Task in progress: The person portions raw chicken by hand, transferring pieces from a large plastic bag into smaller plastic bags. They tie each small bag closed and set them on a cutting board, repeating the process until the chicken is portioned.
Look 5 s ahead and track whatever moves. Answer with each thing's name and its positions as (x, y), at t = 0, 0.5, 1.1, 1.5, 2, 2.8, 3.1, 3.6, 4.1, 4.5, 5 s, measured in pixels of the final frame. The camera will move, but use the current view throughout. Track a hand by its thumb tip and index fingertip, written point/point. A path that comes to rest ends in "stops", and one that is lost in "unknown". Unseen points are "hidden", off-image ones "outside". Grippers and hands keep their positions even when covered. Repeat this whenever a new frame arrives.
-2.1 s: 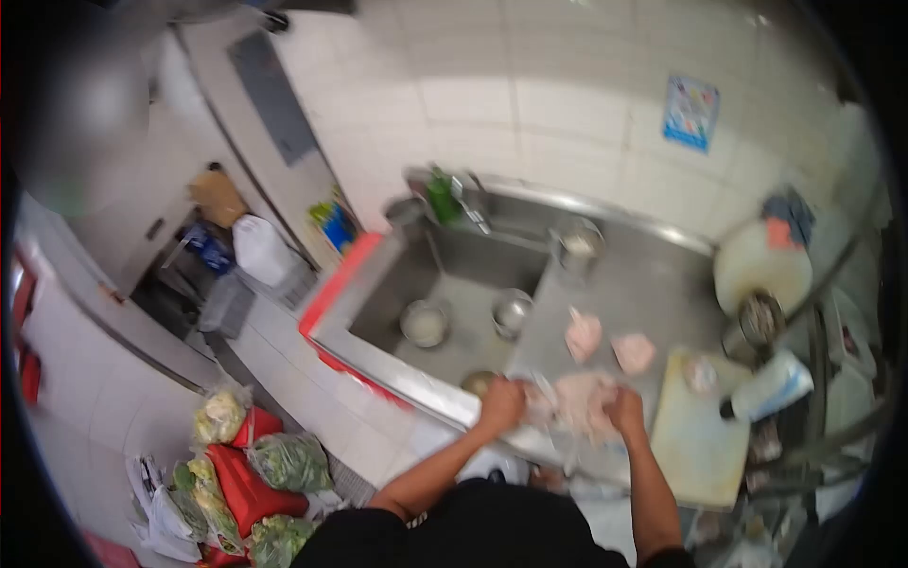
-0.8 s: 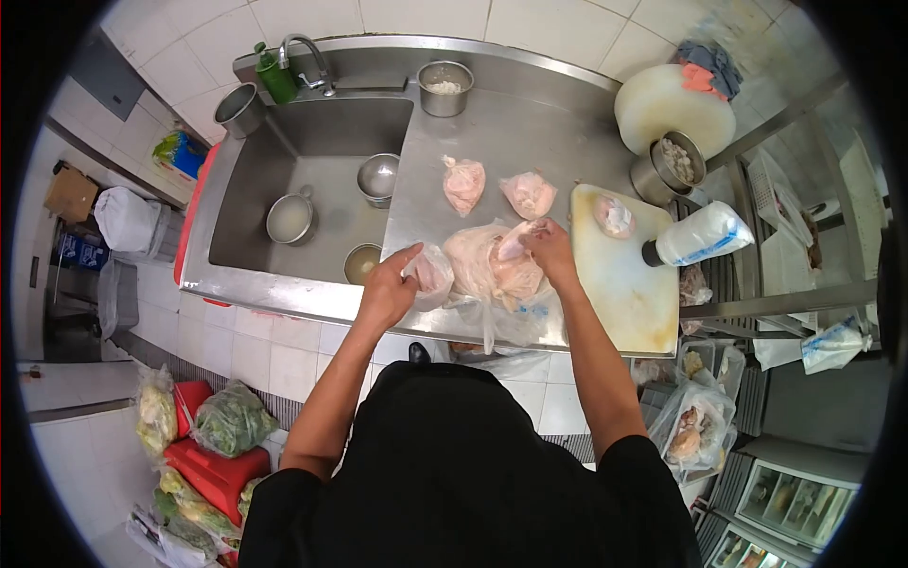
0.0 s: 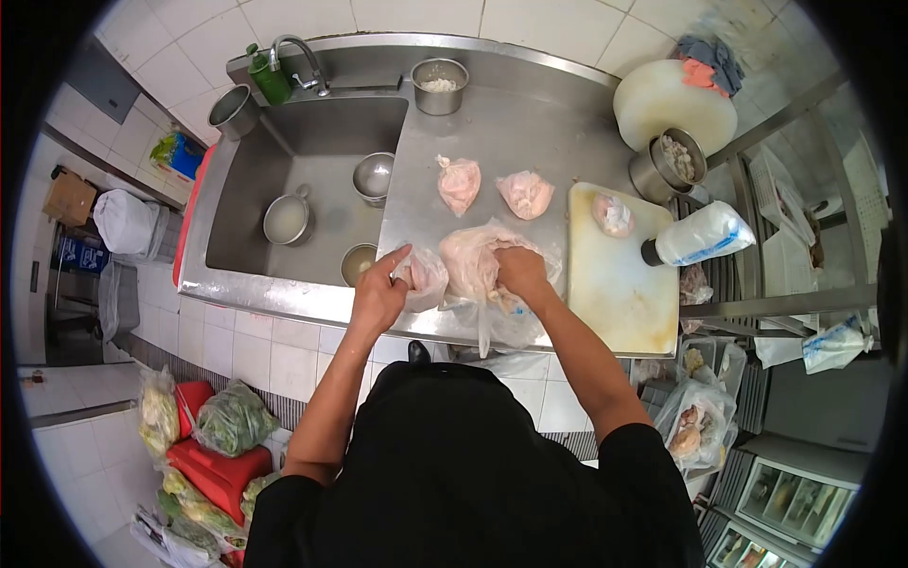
small clear plastic bag of chicken: (421, 278) (425, 281) (418, 281) (419, 282) (423, 279) (421, 280) (421, 280) (412, 276) (433, 233) (427, 235) (425, 240)
large plastic bag of raw chicken: (490, 273) (506, 274) (489, 271) (487, 271) (498, 278) (505, 278) (505, 273) (509, 282) stops
left hand: (397, 281)/(406, 248) (405, 279)/(411, 242) (388, 285)/(392, 246) (391, 291)/(395, 256) (399, 283)/(404, 248) (397, 287)/(402, 251) (394, 286)/(398, 249) (383, 286)/(395, 248) (392, 271)/(419, 236) (399, 218)/(395, 215) (394, 233)/(405, 225)
right hand: (500, 269)/(499, 258) (446, 258)/(446, 259) (507, 247)/(505, 235) (498, 239)/(499, 225) (519, 248)/(522, 240) (525, 239)/(528, 236) (539, 224)/(537, 221) (439, 278)/(438, 256) (460, 262)/(447, 234) (469, 234)/(466, 231) (449, 244)/(446, 211)

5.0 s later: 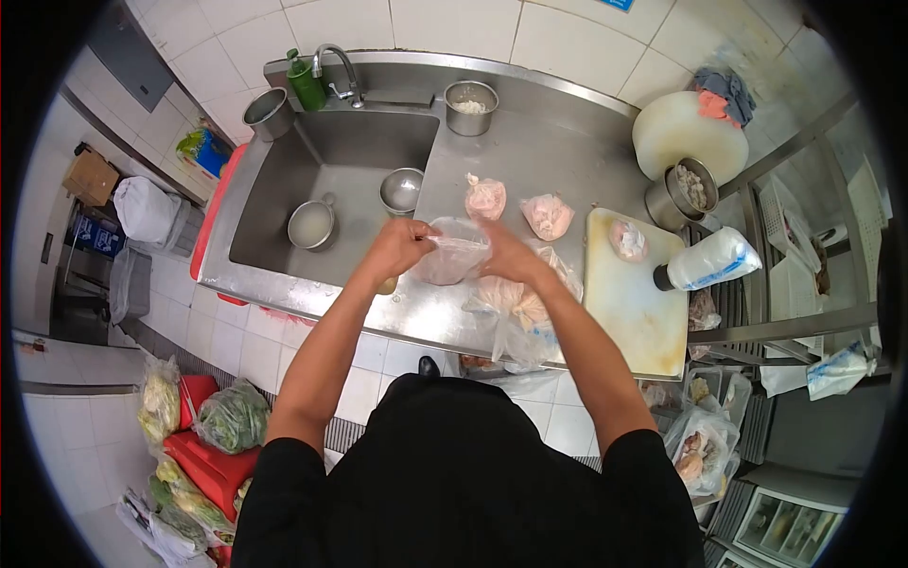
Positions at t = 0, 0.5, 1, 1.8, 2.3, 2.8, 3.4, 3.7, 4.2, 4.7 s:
small clear plastic bag of chicken: (453, 251) (448, 281) (431, 269) (460, 278) (459, 276) (457, 287) (458, 284) (457, 272) (451, 230) (445, 252)
left hand: (425, 242)/(435, 235) (430, 260)/(428, 261) (457, 278)/(447, 250) (456, 260)/(452, 251) (451, 262)/(451, 257) (450, 273)/(450, 268) (449, 272)/(457, 266) (446, 247)/(453, 243) (431, 234)/(433, 236) (428, 257)/(424, 255)
right hand: (474, 257)/(474, 226) (448, 271)/(445, 259) (438, 265)/(437, 258) (453, 244)/(450, 235) (467, 244)/(462, 230) (475, 276)/(480, 273) (492, 276)/(494, 272) (478, 251)/(480, 247) (433, 250)/(424, 261) (439, 271)/(437, 285)

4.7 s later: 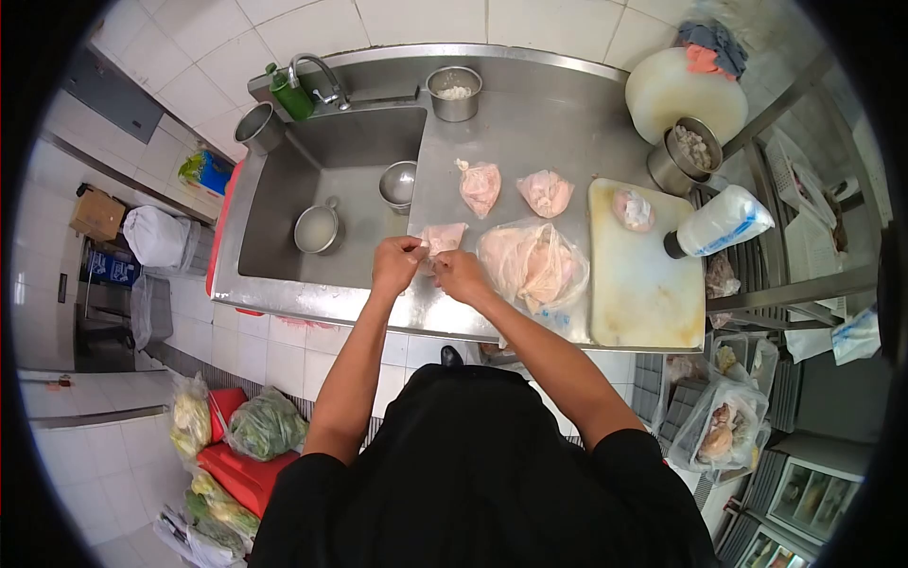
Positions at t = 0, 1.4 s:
small clear plastic bag of chicken: (441, 241) (432, 271)
right hand: (436, 261)/(437, 275) (435, 254)/(438, 252)

